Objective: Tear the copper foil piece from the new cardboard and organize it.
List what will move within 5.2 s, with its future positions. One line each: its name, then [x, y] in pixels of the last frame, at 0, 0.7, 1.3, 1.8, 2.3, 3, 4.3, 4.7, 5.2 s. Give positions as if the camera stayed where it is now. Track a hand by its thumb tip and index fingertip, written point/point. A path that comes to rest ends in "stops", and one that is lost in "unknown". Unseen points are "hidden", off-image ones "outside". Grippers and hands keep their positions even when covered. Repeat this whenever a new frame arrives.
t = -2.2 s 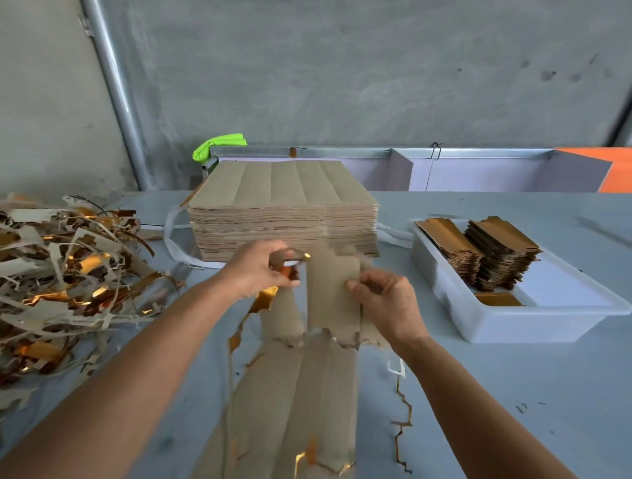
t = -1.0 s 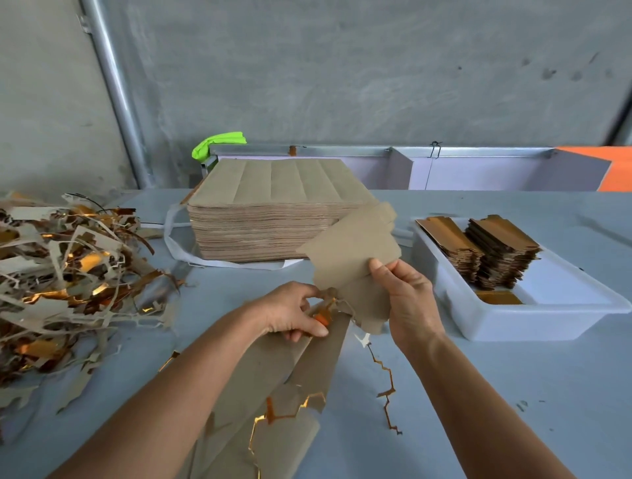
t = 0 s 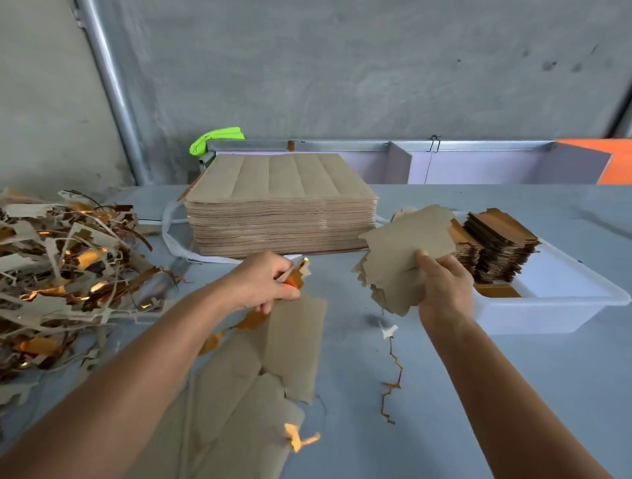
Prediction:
die-cut foil-backed cardboard sheet: [252, 390] [270, 378] [269, 388] [274, 402] [290, 395] [270, 383] [280, 347] [282, 357] [284, 329]
stack of copper foil card pieces: [405, 257] [378, 252] [374, 286] [350, 309] [365, 285] [406, 283] [349, 340] [338, 381] [377, 313]
left hand: [296, 293]/[282, 289] [310, 290]/[302, 290] [304, 276]/[298, 279] [284, 269]/[285, 274] [341, 334]/[324, 306] [305, 311]/[308, 315] [293, 286]/[301, 292] [309, 297]/[312, 295] [294, 316]/[287, 297]
right hand: [420, 250]/[421, 261] [393, 250]/[395, 257] [386, 280]/[366, 274] [350, 296]/[364, 308] [380, 273]/[390, 294] [427, 273]/[427, 274] [333, 321]/[335, 325] [311, 336]/[322, 357] [391, 297]/[387, 303]

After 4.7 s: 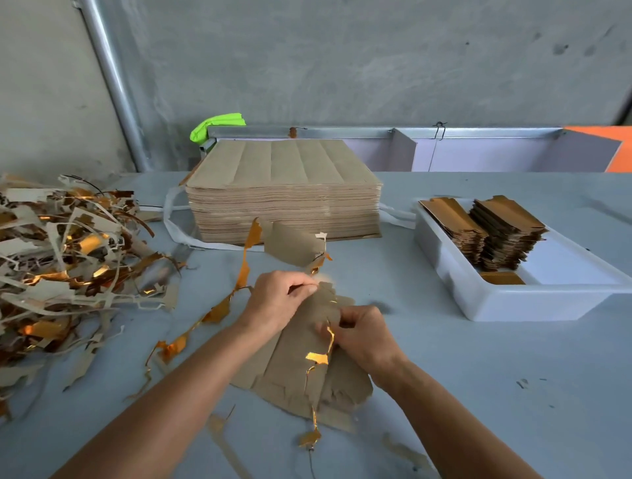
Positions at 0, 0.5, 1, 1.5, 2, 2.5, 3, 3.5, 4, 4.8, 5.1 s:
die-cut foil-backed cardboard sheet: [286, 341] [288, 313] [285, 307] [296, 298] [309, 276] [295, 315] [295, 315] [295, 315] [295, 315] [314, 257] [311, 282]
stack of copper foil card pieces: [341, 365] [380, 299] [379, 286] [391, 288] [371, 310] [358, 287] [371, 285] [369, 288] [390, 289] [389, 298] [384, 305]
left hand: [312, 283]/[316, 281] [297, 302]/[290, 283] [322, 349]/[330, 351] [333, 357]/[321, 356] [336, 255]/[341, 283] [294, 261]/[300, 269] [347, 313]/[346, 332] [356, 316]/[353, 338] [313, 330]/[312, 352] [318, 269]/[294, 247] [289, 270]/[296, 282]
right hand: [314, 321]/[325, 342] [395, 283]/[391, 289] [396, 273]/[391, 276] [410, 279]/[409, 275] [383, 294]/[384, 286] [363, 282]/[370, 279] [378, 279]/[385, 283] [375, 282]/[383, 282] [399, 288]/[395, 283] [386, 288]/[413, 245] [392, 296]/[378, 271]

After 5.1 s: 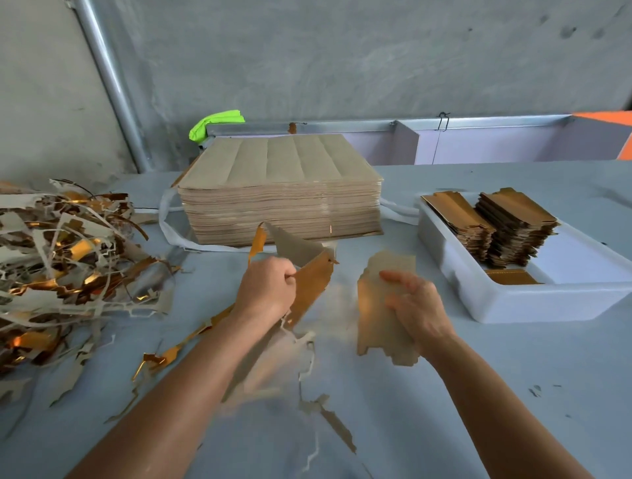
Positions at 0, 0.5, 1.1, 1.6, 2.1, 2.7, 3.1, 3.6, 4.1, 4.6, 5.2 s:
die-cut foil-backed cardboard sheet: [301, 291] [317, 297] [317, 272] [275, 272] [310, 289] [278, 269] [305, 288] [303, 281] [279, 258] [340, 281] [346, 280]
stack of copper foil card pieces: [385, 308] [361, 345] [355, 371] [398, 332] [361, 374] [399, 292] [351, 268] [389, 267] [411, 287] [376, 339] [357, 348]
left hand: [284, 274]/[292, 286] [308, 279]/[315, 281] [299, 292]/[307, 284] [233, 287]/[246, 276] [312, 341]/[336, 285] [269, 293]/[263, 311] [348, 331]/[338, 329] [274, 303]/[264, 316] [218, 292]/[237, 292] [281, 350]/[304, 346] [345, 398]/[358, 379]
right hand: [394, 298]/[378, 272] [323, 320]/[329, 329] [358, 351]/[357, 350] [403, 315]/[405, 313] [345, 344]/[338, 340] [415, 284]/[408, 281] [367, 270]/[339, 265] [397, 268]/[404, 270] [428, 273]/[424, 267] [361, 278]/[376, 312] [354, 335]/[372, 334]

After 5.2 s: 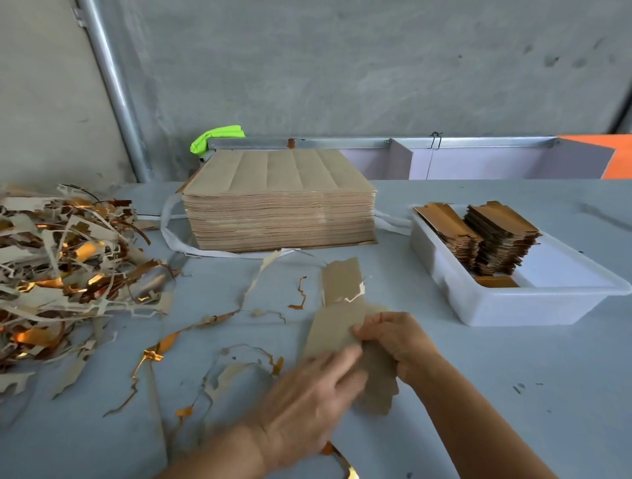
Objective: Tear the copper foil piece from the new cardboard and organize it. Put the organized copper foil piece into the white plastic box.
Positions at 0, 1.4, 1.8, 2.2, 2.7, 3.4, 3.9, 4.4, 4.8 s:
die-cut foil-backed cardboard sheet: [342, 281] [288, 279] [276, 265] [202, 256] hidden hidden hidden hidden hidden
stack of copper foil card pieces: [351, 346] [375, 317] [359, 311] [396, 296] [411, 301] [412, 309] [373, 315] [336, 303] [335, 310]
bunch of foil scrap strips: [247, 405] [247, 405] [247, 405] [247, 405] [247, 405] [193, 357] [194, 337] [180, 356] [180, 356]
left hand: [339, 390]/[352, 374] [288, 288]/[291, 289] [319, 309]/[318, 329] [220, 258]/[228, 275] [251, 282]/[216, 281] [188, 306]/[194, 305] [285, 306]/[276, 316] [326, 302]/[325, 278] [327, 335]/[330, 305]
right hand: [348, 334]/[365, 331] [389, 300]/[387, 271] [366, 286]/[367, 299] [403, 283]/[398, 285] [413, 292]/[403, 294] [414, 301]/[405, 301] [374, 302]/[357, 299] [345, 313]/[354, 259] [347, 338]/[335, 308]

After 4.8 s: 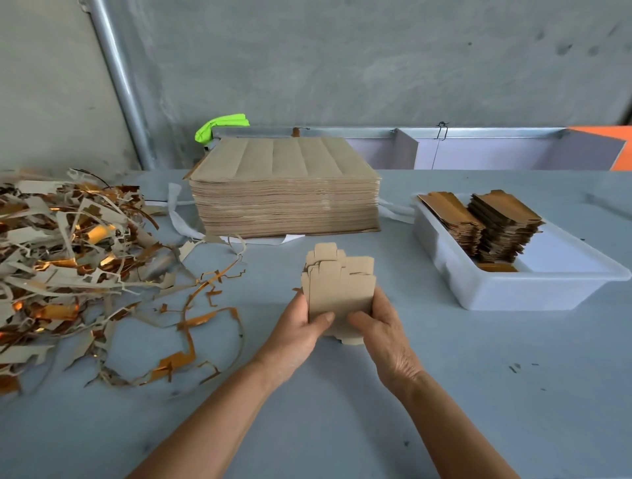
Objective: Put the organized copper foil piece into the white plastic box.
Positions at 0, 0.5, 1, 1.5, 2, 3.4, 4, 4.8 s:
stack of copper foil card pieces: [339, 291] [336, 302] [344, 293] [331, 306] [336, 312] [335, 303] [340, 291] [446, 233]
left hand: [330, 315]/[333, 286] [313, 308]/[324, 305] [269, 262]/[286, 268] [310, 279]/[309, 290] [316, 283]/[313, 299] [304, 306]/[308, 297] [310, 303]/[314, 291] [398, 243]/[400, 240]
right hand: [349, 317]/[338, 289] [350, 290]/[347, 295] [363, 305]/[361, 284] [350, 301]/[356, 307] [378, 288]/[359, 302] [373, 315]/[371, 312] [375, 296]/[390, 276] [459, 247]/[460, 242]

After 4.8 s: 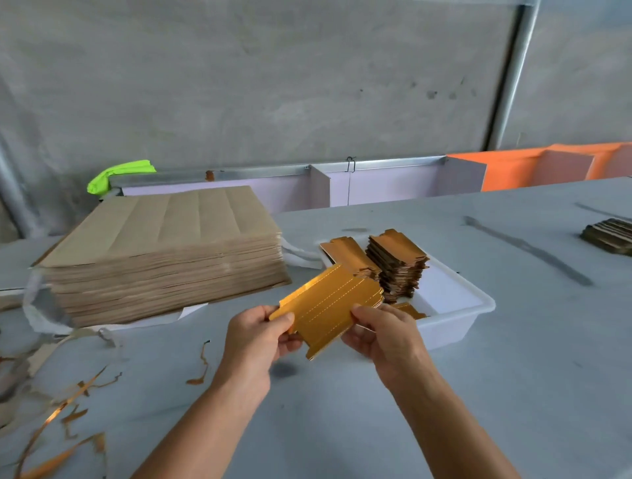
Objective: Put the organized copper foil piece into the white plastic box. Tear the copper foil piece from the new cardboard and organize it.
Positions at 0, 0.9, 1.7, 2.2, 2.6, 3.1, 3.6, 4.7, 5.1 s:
stack of copper foil card pieces: [328, 306] [403, 296] [399, 314] [395, 316] [390, 316] [388, 314] stops
bunch of foil scrap strips: [54, 425] [54, 425] [54, 425] [54, 425] [54, 425] [54, 425] [56, 437] outside [72, 366]
small zigzag foil offcut: [202, 365] [202, 365] [202, 365] [202, 365] [202, 365] [202, 365] [202, 365] [108, 356] hidden
left hand: [289, 316]/[290, 314] [374, 296]/[375, 277] [365, 311]/[370, 309] [364, 310]/[366, 320] [376, 311]/[374, 289] [258, 436]/[249, 388] outside/[89, 464] [78, 384]/[83, 379] [82, 331]/[64, 341]
right hand: [348, 312]/[349, 306] [434, 297]/[437, 291] [419, 312]/[424, 301] [410, 306]/[411, 311] [409, 306]/[409, 310] [363, 297]/[357, 300] [207, 395]/[219, 374] [120, 369]/[100, 376] [264, 236]/[272, 227]

